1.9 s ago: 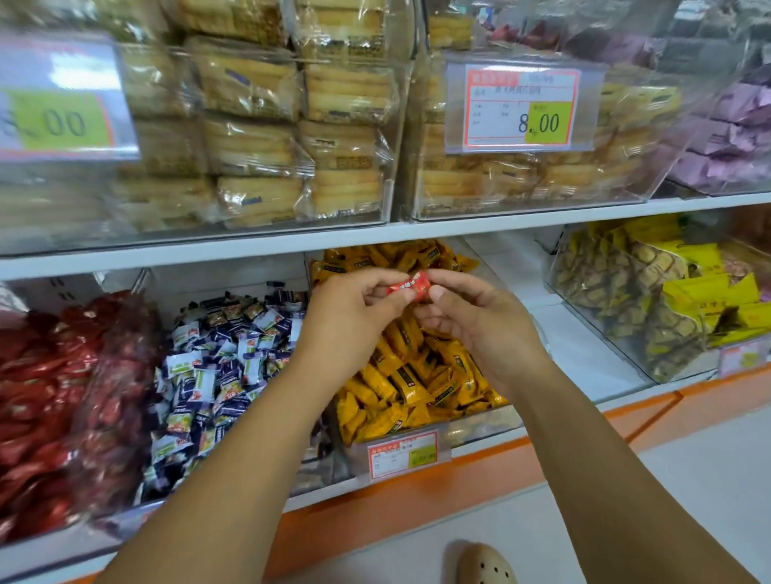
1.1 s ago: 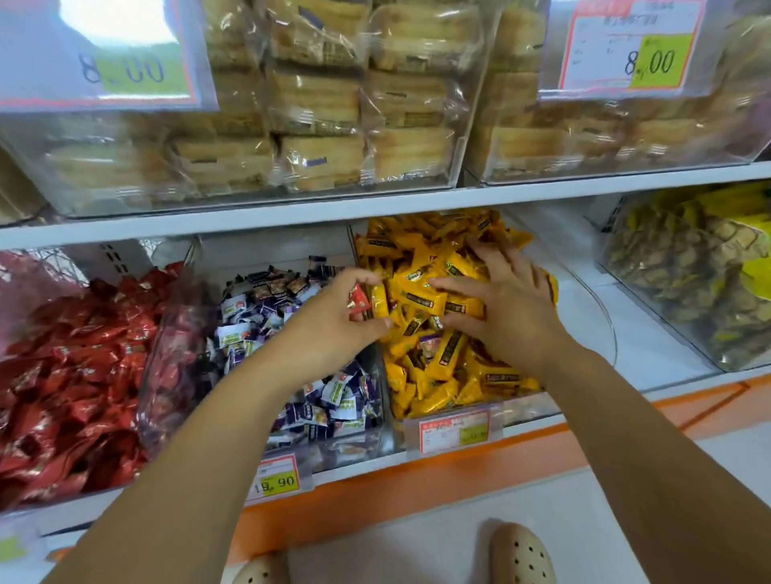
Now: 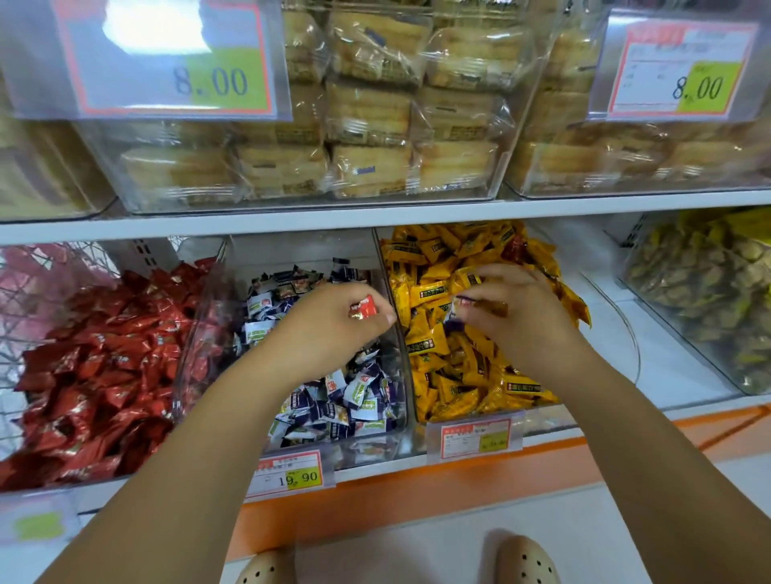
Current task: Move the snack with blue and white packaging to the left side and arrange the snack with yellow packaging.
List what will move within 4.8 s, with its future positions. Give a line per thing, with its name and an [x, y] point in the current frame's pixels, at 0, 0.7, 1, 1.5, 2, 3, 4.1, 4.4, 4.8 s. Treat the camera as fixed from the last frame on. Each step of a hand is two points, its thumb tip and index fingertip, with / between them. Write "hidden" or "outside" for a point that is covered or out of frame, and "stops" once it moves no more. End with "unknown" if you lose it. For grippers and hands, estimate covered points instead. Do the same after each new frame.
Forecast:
red wrapped candy: [364, 308] [376, 317] [374, 323] [357, 328] [358, 328] [356, 327] [399, 282] [390, 278] [364, 279]
pile of yellow wrapped snacks: [464, 325] [498, 307] [476, 321] [479, 325] [486, 319] stops
blue and white wrapped candies: [458, 309] hidden hidden hidden [411, 305] [411, 296] [486, 281] [479, 283] [491, 277]
left hand: [394, 308]/[400, 316] [424, 332]/[398, 277] [423, 340]/[402, 270] [411, 357]/[380, 282] [412, 358]/[381, 283] [410, 355]/[378, 282] [427, 292]/[424, 282] [407, 278]/[417, 268] [374, 283]/[391, 267]
right hand: [455, 305]/[452, 295] [404, 353]/[394, 285] [447, 314]/[442, 266] [414, 278]/[401, 252] [413, 308]/[409, 295] [400, 316]/[390, 285] [460, 303]/[453, 255] [448, 296]/[448, 263] [454, 271]/[451, 260]

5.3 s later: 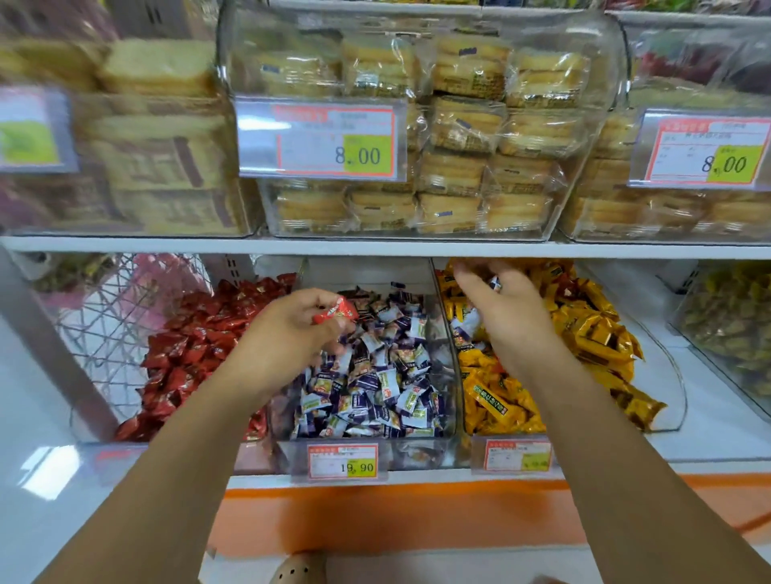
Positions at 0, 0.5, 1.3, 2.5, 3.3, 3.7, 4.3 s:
red wrapped candy: hidden hidden [502, 348] [415, 296] [410, 297] [365, 293] [377, 299]
blue and white wrapped candy: hidden hidden hidden [466, 332] [479, 296] [466, 301] [426, 304]
left hand: [347, 317]/[349, 306] [221, 311]/[246, 281] [466, 337]/[470, 302] [426, 305]/[431, 285] [419, 303]/[423, 285] [378, 298]/[377, 279] [390, 303]/[394, 287]
right hand: [454, 265]/[453, 256] [407, 291]/[393, 280] [487, 366]/[479, 327] [456, 342]/[445, 324] [484, 281]/[485, 267] [472, 313]/[456, 315] [474, 278]/[468, 264]

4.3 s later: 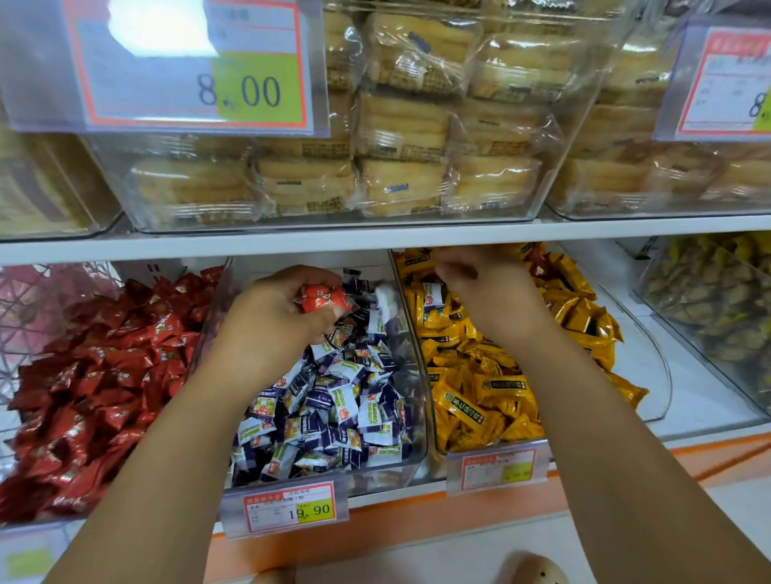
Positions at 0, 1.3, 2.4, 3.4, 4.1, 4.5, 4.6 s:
yellow wrapped snack: hidden hidden hidden hidden [499, 285] [508, 302] [507, 303]
left hand: [340, 303]/[343, 282] [403, 331]/[376, 274] [445, 377]/[423, 289] [447, 375]/[427, 288] [443, 330]/[421, 269] [451, 309]/[459, 272] [443, 303]/[454, 278]
right hand: [441, 264]/[433, 246] [414, 347]/[402, 321] [418, 350]/[414, 316] [417, 345]/[425, 335] [443, 309]/[442, 286] [453, 322]/[444, 278] [450, 323]/[445, 273]

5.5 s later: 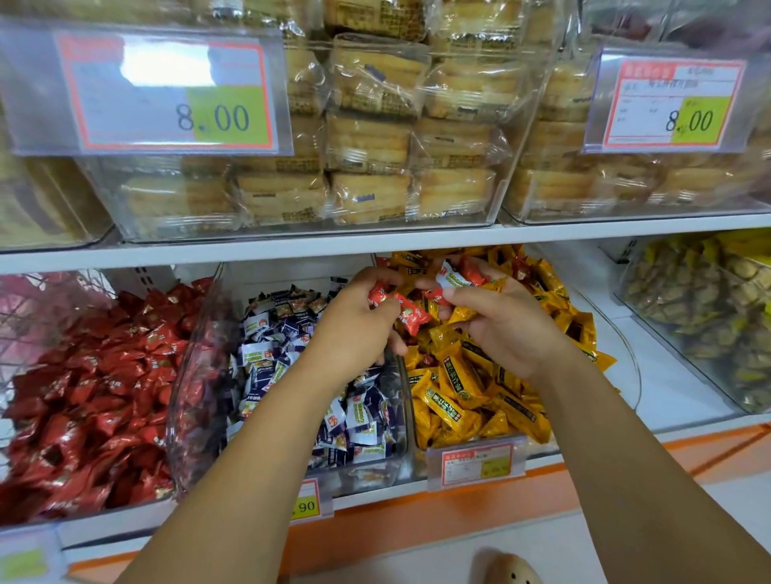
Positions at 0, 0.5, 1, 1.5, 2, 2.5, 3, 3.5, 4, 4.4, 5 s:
bunch of red wrapped candies: [412, 308] [406, 304] [358, 304] [375, 318] [197, 282] [159, 302] hidden hidden hidden hidden hidden
blue and white wrapped candy: [452, 279] [425, 282] [356, 363] hidden hidden hidden hidden hidden hidden hidden hidden
yellow wrapped snack: [473, 303] [455, 304] [426, 304] [403, 317] [441, 307] hidden hidden hidden hidden hidden hidden
bunch of red wrapped candies: hidden hidden hidden hidden hidden hidden hidden [405, 343] [405, 341] [406, 341] [443, 297]
left hand: [393, 295]/[405, 277] [409, 294]/[421, 294] [358, 285]/[356, 291] [391, 314]/[401, 290] [216, 289]/[209, 276] [174, 306]/[174, 272] [404, 365]/[395, 296] [403, 367]/[403, 301] [405, 367]/[404, 302] [406, 369]/[405, 302] [415, 332]/[408, 284]
right hand: [442, 294]/[435, 272] [417, 300]/[411, 293] [375, 318]/[371, 281] [374, 338]/[374, 247] [402, 322]/[394, 291] [420, 319]/[434, 273] [411, 329]/[390, 324] [416, 360]/[388, 323] [408, 346]/[385, 335] [407, 359]/[381, 337] [430, 309]/[438, 294]

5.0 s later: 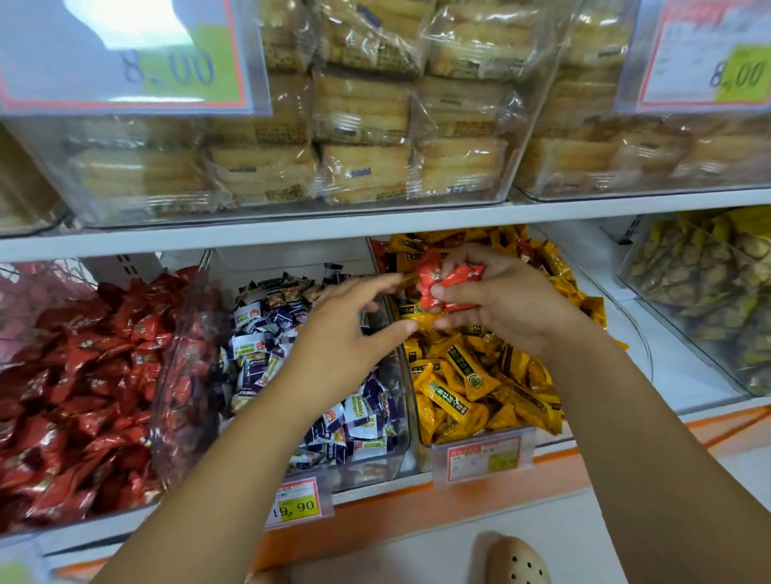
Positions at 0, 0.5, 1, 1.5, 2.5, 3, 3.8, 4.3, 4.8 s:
bunch of red wrapped candies: [446, 283] [449, 305] [392, 308] [156, 308] hidden hidden hidden hidden hidden
blue and white wrapped candy: hidden hidden hidden hidden [403, 304] [394, 283] [400, 255] hidden hidden
left hand: [416, 321]/[408, 270] [429, 308]/[435, 271] [405, 296]/[400, 277] [141, 306]/[146, 291] [398, 322]/[388, 271] [396, 323]/[392, 270] [312, 292]/[314, 284] [402, 324]/[396, 274] [400, 325]/[397, 276]
right hand: [431, 296]/[440, 280] [437, 319]/[430, 292] [374, 324]/[365, 275] [172, 328]/[154, 280] [424, 294]/[406, 284] [392, 296]/[384, 270] [393, 265]/[396, 252] [380, 286]/[370, 245] [396, 297]/[377, 264]

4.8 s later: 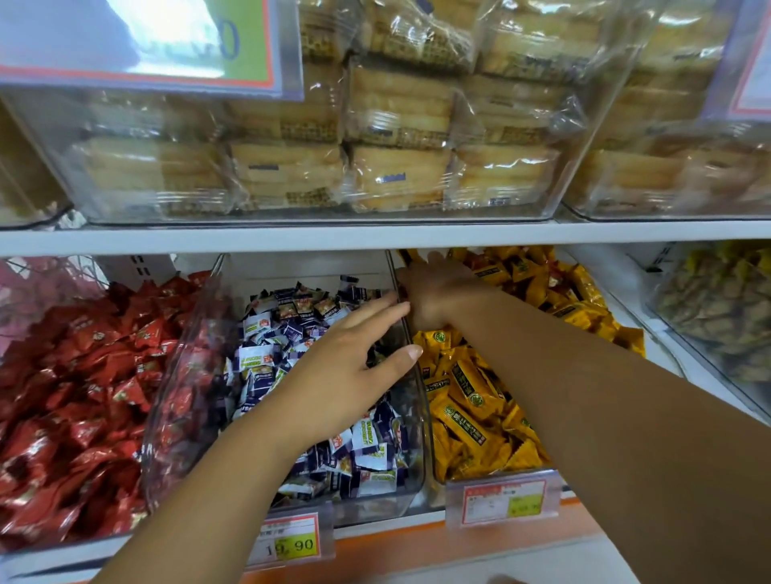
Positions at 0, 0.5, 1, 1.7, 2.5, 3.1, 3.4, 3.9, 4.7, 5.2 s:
bunch of red wrapped candies: [406, 289] [407, 300] [433, 310] [454, 329] [480, 304] [408, 334] [380, 344] [359, 348] [13, 327] hidden
red wrapped candy: hidden hidden [461, 294] [514, 322] [567, 316] [524, 336] [458, 390] [457, 366] [117, 313] hidden
red wrapped candy: hidden hidden [425, 330] [438, 348] [440, 424] [440, 424] [438, 418] [439, 371] [88, 336] hidden
left hand: [420, 346]/[418, 293] [420, 347]/[420, 294] [428, 339]/[410, 279] [430, 308]/[448, 304] [458, 288]/[467, 284] [405, 303]/[421, 307] [378, 310]/[394, 316] [366, 316]/[380, 320] [28, 312]/[54, 292] [347, 332]/[362, 288]
right hand: [413, 315]/[395, 279] [411, 313]/[400, 296] [421, 314]/[420, 298] [461, 324]/[455, 310] [486, 334]/[474, 326] [487, 342]/[476, 327] [447, 421]/[412, 362] [434, 395]/[417, 348] [96, 352]/[87, 253] [459, 321]/[426, 308]

